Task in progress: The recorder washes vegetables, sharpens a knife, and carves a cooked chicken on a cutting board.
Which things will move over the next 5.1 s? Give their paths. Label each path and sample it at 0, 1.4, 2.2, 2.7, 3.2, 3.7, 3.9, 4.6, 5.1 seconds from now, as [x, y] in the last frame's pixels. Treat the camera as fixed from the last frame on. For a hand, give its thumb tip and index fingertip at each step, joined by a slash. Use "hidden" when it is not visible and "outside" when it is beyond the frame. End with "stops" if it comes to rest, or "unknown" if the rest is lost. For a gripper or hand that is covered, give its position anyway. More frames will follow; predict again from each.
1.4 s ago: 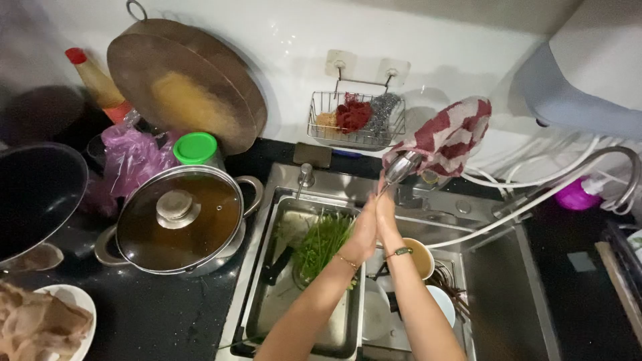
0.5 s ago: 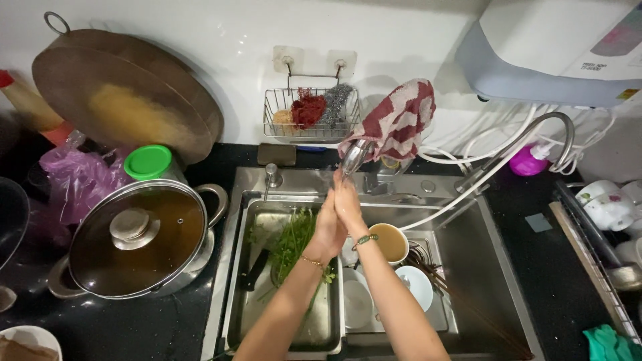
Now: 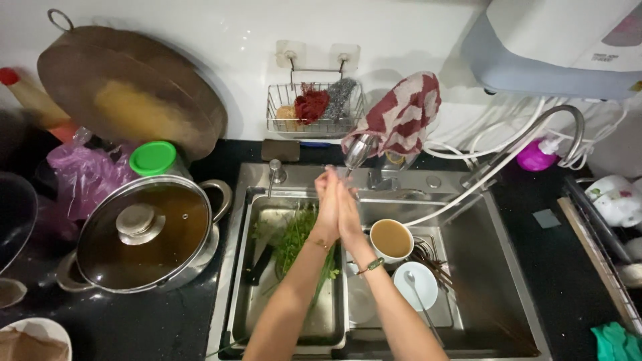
black-handled kitchen knife: [265, 258] [265, 258] [265, 258] [265, 258] [265, 258] [265, 258] [265, 258] [260, 248] [252, 273]
left hand: [329, 170]/[336, 176] [329, 187]/[341, 185] [323, 239]/[326, 244] [336, 315]/[333, 313] [355, 335]/[354, 315] [247, 297]/[255, 275] [244, 298]/[245, 298] [212, 314]/[203, 311] [226, 297]/[231, 297]
right hand: [340, 188]/[327, 184] [329, 196]/[328, 184] [420, 194]/[426, 191] [413, 223]/[428, 207] [413, 318]/[414, 287] [422, 318]/[424, 300] [387, 312]/[389, 296] [255, 274]/[252, 271] [253, 292]/[241, 277]

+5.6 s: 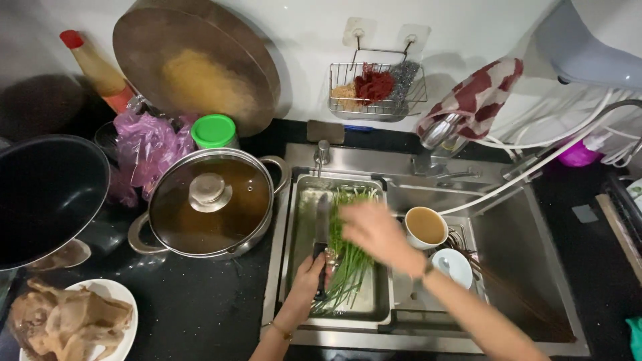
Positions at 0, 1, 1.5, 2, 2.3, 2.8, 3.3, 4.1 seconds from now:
black-handled kitchen knife: [321, 244] [322, 241] [333, 210] [406, 216] [420, 244] [419, 236] [428, 251] [409, 237]
dark red mesh scrubber: [373, 84] [412, 20] [395, 138] [399, 241] [428, 216] [438, 243] [447, 220] [415, 260]
left hand: [322, 256]/[329, 262] [316, 249]/[333, 262] [331, 228]/[346, 237] [398, 256]/[400, 276] [426, 257]/[423, 274] [416, 256]/[429, 271] [428, 268]/[426, 288] [415, 288]/[417, 275]
right hand: [345, 230]/[343, 213] [449, 8]/[444, 13] [448, 126]/[440, 108] [408, 233]/[417, 227] [449, 204]/[452, 205] [458, 234]/[439, 230] [454, 214]/[441, 216] [413, 254]/[404, 247]

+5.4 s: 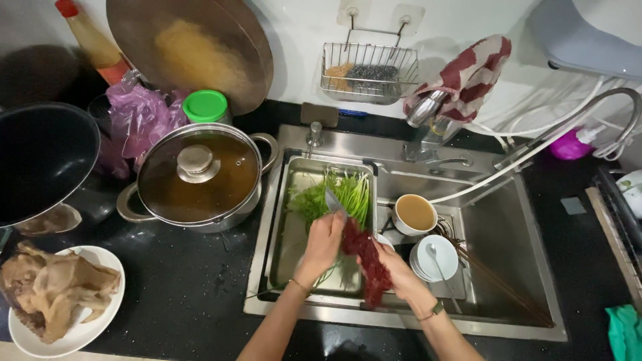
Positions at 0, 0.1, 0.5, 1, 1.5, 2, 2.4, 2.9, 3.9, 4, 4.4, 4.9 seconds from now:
black-handled kitchen knife: [339, 211] [337, 209] [337, 209] [356, 213] [370, 156] [386, 108] [462, 136] [433, 227] [422, 229] [422, 229] [431, 232] [427, 237]
dark red mesh scrubber: [367, 259] [366, 257] [352, 252] [391, 246] [458, 210] [469, 189] [475, 186] [462, 220] [403, 222] [405, 222] [411, 225] [440, 219]
chrome faucet spout: [425, 108] [425, 108] [425, 108] [425, 108] [425, 108] [436, 103] [510, 124] [538, 134] stops
red and white zigzag cloth: [467, 78] [467, 78] [467, 78] [467, 78] [467, 78] [477, 66] [517, 74] [528, 83] stops
chrome faucet lever: [451, 161] [451, 161] [451, 161] [451, 161] [451, 161] [462, 150] [483, 150] [472, 157] stops
left hand: [337, 213]/[339, 228] [335, 212]/[340, 230] [340, 225]/[355, 225] [362, 220]/[382, 221] [382, 153]/[379, 165] [405, 100]/[399, 114] [493, 135]/[488, 140] [425, 215]/[438, 224] [431, 254]/[425, 234] [430, 254]/[421, 235] [436, 263]/[432, 236] [423, 242]/[422, 229]
right hand: [373, 241]/[360, 247] [369, 239]/[358, 246] [356, 236]/[351, 225] [405, 232]/[401, 228] [469, 187]/[475, 169] [468, 166]/[469, 147] [471, 167]/[468, 152] [471, 196]/[461, 199] [414, 202]/[415, 200] [417, 201]/[420, 201] [420, 215]/[417, 213] [456, 202]/[446, 202]

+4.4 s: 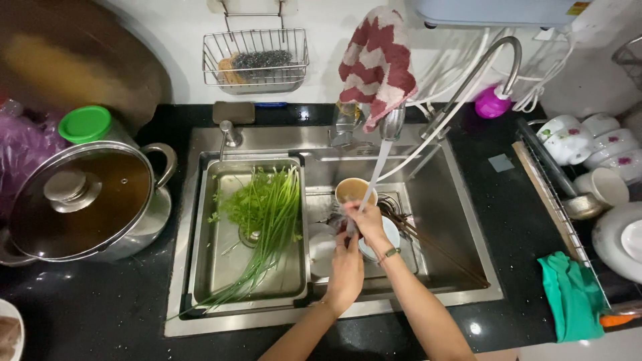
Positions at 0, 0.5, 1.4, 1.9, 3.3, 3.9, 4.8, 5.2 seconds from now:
black-handled kitchen knife: [350, 227] [349, 232] [368, 228] [374, 211] [362, 192] [366, 210] [357, 207] [349, 216]
dark red mesh scrubber: [339, 221] [368, 210] [376, 222] [368, 251] [362, 222] [360, 236] [359, 244] [366, 265]
left hand: [357, 259]/[352, 231] [344, 238]/[344, 224] [368, 203]/[368, 204] [369, 198]/[369, 203] [359, 196]/[362, 196] [364, 201]/[364, 203] [360, 210]/[364, 208] [345, 213]/[359, 224]
right hand: [347, 209]/[345, 207] [381, 191]/[373, 191] [379, 204]/[378, 199] [370, 236]/[372, 224] [362, 204]/[373, 185] [360, 211]/[360, 214] [352, 255]/[370, 215] [367, 215]/[369, 204]

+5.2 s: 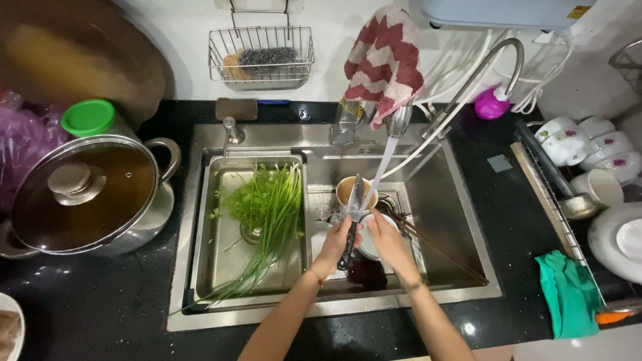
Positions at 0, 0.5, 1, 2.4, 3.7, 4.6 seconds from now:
black-handled kitchen knife: [352, 221] [346, 232] [355, 226] [365, 207] [388, 243] [440, 254]
left hand: [348, 217]/[362, 229] [343, 222]/[356, 232] [350, 210]/[363, 215] [363, 203]/[369, 207] [382, 251]/[382, 245] [439, 263]/[440, 258]
right hand: [371, 220]/[372, 209] [344, 186]/[340, 185] [356, 193]/[355, 180] [368, 143]/[365, 141] [451, 252]/[453, 237] outside

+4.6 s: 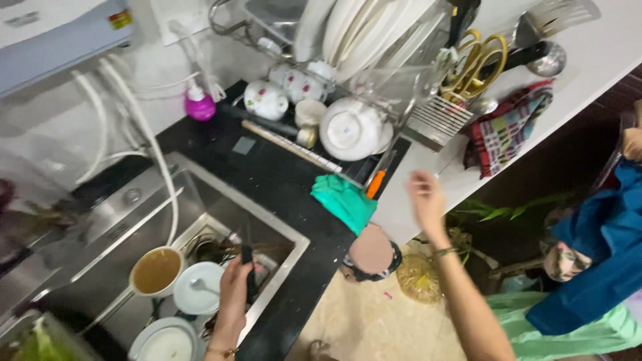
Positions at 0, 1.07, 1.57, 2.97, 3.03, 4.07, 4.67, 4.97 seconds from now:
black-handled kitchen knife: [248, 256] [255, 243] [319, 246] [366, 248] [367, 242] [381, 210] [374, 216] [374, 212]
multicolored plaid towel: [508, 128] hidden [389, 272] [416, 214] [408, 231] [367, 252] [362, 268] [370, 266]
left hand: [250, 264]/[253, 257] [250, 253]/[256, 250] [322, 261]/[318, 254] [360, 290]/[355, 272] [362, 286]/[356, 265] [344, 264]/[356, 249] [358, 257]/[363, 258] [371, 268]/[371, 259]

